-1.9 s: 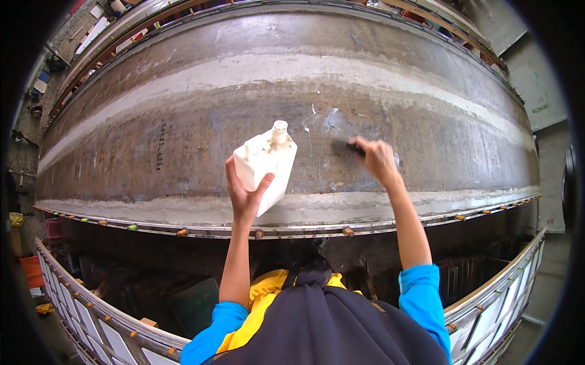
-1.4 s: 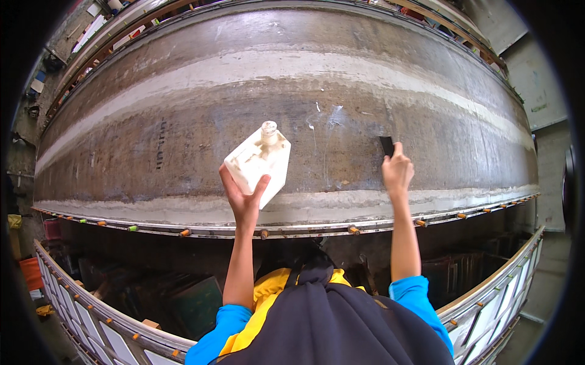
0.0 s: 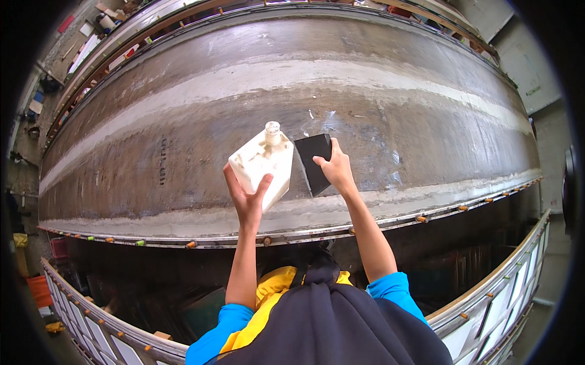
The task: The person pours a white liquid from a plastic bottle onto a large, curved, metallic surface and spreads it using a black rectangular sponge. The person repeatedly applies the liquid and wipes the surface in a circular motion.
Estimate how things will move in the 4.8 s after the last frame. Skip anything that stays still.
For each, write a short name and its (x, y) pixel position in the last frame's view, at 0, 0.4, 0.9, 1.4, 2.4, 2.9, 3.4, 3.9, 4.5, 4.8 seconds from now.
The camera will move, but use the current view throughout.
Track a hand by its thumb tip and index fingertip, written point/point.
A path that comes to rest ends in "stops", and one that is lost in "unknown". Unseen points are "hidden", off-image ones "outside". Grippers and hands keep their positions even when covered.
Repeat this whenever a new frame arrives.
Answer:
white plastic bottle: (263, 165) (267, 150) (280, 134) (261, 127) (243, 154) (248, 147) (235, 125) (200, 131) (190, 136) (209, 124)
black rectangular sponge pad: (314, 162) (334, 155) (407, 156) (379, 138) (333, 182) (332, 104) (357, 99) (331, 82) (306, 107) (316, 127)
left hand: (270, 175)/(239, 159) (274, 161)/(246, 142) (283, 142)/(261, 120) (264, 132)/(240, 114) (250, 157)/(218, 153) (253, 148)/(222, 145) (240, 126)/(213, 120) (203, 130)/(180, 128) (193, 137)/(171, 134) (214, 125)/(190, 119)
right hand: (324, 156)/(340, 141) (336, 154)/(350, 139) (404, 164)/(414, 153) (374, 146)/(378, 140) (345, 186)/(336, 170) (328, 102)/(330, 82) (357, 93)/(366, 82) (336, 92)/(339, 82) (320, 103)/(318, 104) (332, 130)/(332, 131)

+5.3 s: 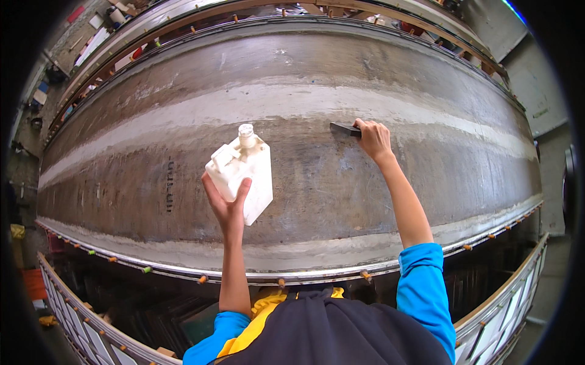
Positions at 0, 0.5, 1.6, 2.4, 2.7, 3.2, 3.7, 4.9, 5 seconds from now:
white plastic bottle: (241, 173) (271, 202) (287, 251) (262, 236) (263, 229) (294, 248) (323, 270) (331, 249) (320, 244)
black rectangular sponge pad: (348, 130) (345, 165) (331, 173) (326, 211) (351, 185) (371, 221) (378, 222) (406, 178) (391, 178)
left hand: (249, 179)/(217, 165) (281, 206)/(243, 200) (296, 253)/(261, 254) (270, 239)/(235, 235) (273, 233)/(240, 226) (308, 252)/(267, 256) (338, 268)/(303, 280) (340, 252)/(306, 259) (328, 250)/(292, 254)
right hand: (356, 132)/(357, 125) (358, 171)/(356, 167) (344, 164)/(343, 165) (335, 211)/(333, 204) (359, 187)/(361, 185) (372, 215)/(374, 211) (379, 217)/(378, 212) (405, 185)/(406, 169) (389, 182)/(389, 156)

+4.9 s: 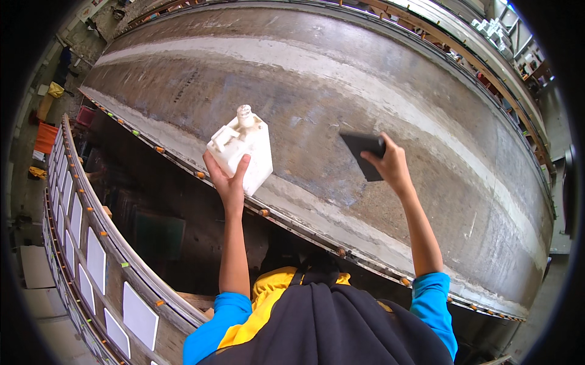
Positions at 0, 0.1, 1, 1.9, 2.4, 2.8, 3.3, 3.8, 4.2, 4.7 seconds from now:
white plastic bottle: (242, 149) (238, 143) (247, 89) (242, 87) (234, 91) (271, 87) (323, 91) (366, 96) (427, 131) (349, 101)
black rectangular sponge pad: (365, 154) (349, 147) (287, 126) (382, 135) (292, 150) (321, 164) (400, 209) (428, 233) (442, 243) (441, 201)
left hand: (247, 156)/(219, 143) (240, 149)/(214, 136) (248, 96)/(232, 80) (243, 93)/(228, 80) (238, 95)/(221, 81) (274, 94)/(260, 74) (328, 105)/(349, 88) (373, 111)/(391, 111) (428, 143)/(445, 145) (357, 115)/(377, 107)
right hand: (360, 159)/(369, 145) (343, 147)/(356, 127) (291, 118)/(315, 110) (382, 124)/(397, 126) (296, 140)/(321, 136) (326, 160)/(349, 154) (406, 202)/(422, 201) (432, 232)/(441, 235) (446, 243)/(453, 247) (446, 198)/(460, 197)

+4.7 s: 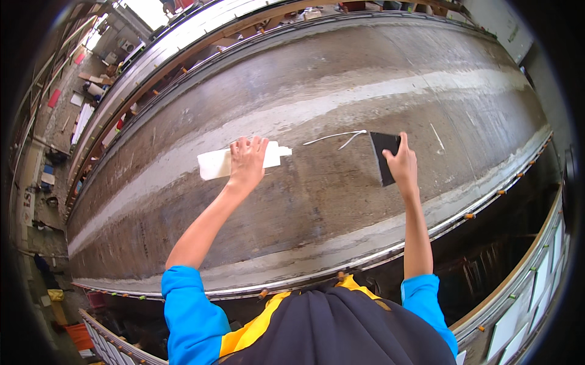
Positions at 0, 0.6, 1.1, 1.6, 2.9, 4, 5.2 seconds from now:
white plastic bottle: (241, 160) (203, 177) (180, 185) (177, 193) (202, 226) (229, 184) (216, 203)
black rectangular sponge pad: (387, 157) (333, 115) (283, 132) (242, 156) (236, 163) (317, 128) (298, 122)
left hand: (258, 163)/(265, 141) (211, 181)/(191, 167) (185, 189)/(170, 178) (181, 195)/(166, 187) (210, 228)/(186, 232) (244, 186)/(214, 174) (232, 205)/(203, 192)
right hand: (389, 151)/(401, 136) (331, 123)/(336, 116) (291, 141)/(288, 132) (252, 158)/(243, 156) (245, 156)/(240, 159) (327, 129)/(322, 129) (306, 121)/(304, 117)

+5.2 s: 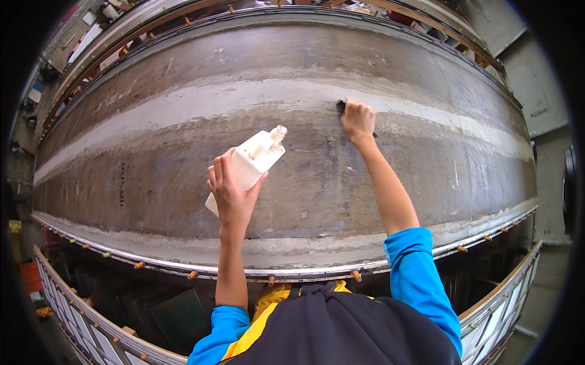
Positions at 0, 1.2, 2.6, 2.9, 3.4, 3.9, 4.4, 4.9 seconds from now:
white plastic bottle: (247, 168) (303, 210) (342, 160) (311, 159) (300, 164) (289, 202) (312, 237) (314, 231)
black rectangular sponge pad: (345, 109) (405, 215) (401, 208) (403, 179) (405, 154) (367, 163) (370, 200) (354, 191)
left hand: (264, 175)/(235, 150) (314, 221)/(338, 203) (358, 158)/(340, 122) (319, 160)/(302, 130) (305, 172)/(280, 146) (297, 212)/(249, 193) (316, 250)/(266, 225) (316, 243)/(269, 218)
right hand: (354, 111)/(352, 107) (406, 223)/(413, 216) (395, 203)/(403, 192) (403, 189)/(409, 177) (401, 162)/(409, 150) (375, 167)/(369, 157) (375, 195)/(374, 187) (362, 184)/(358, 179)

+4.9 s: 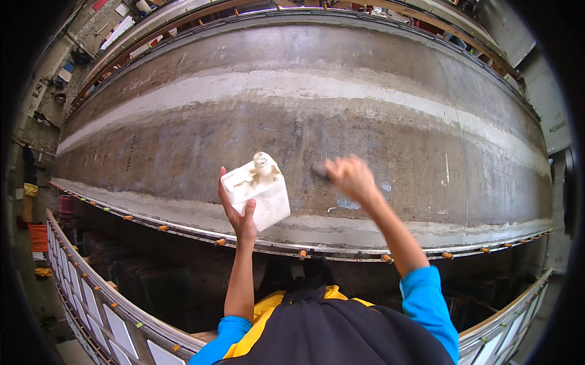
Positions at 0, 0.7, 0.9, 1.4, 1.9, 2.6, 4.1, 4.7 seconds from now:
white plastic bottle: (257, 192) (256, 174) (253, 170) (218, 159) (213, 166) (217, 175) (230, 180) (233, 157)
black rectangular sponge pad: (323, 172) (360, 177) (374, 172) (332, 197) (343, 153) (321, 170) (351, 125) (330, 114)
left hand: (252, 200)/(221, 175) (251, 177)/(237, 150) (248, 178)/(237, 146) (211, 165)/(202, 140) (206, 174)/(199, 149) (213, 184)/(199, 162) (226, 187)/(205, 166) (229, 164)/(209, 145)
right hand: (332, 165)/(329, 161) (360, 187)/(369, 179) (373, 181)/(381, 178) (324, 189)/(347, 173) (341, 160)/(354, 155) (328, 177)/(334, 163) (356, 132)/(356, 124) (336, 116)/(339, 105)

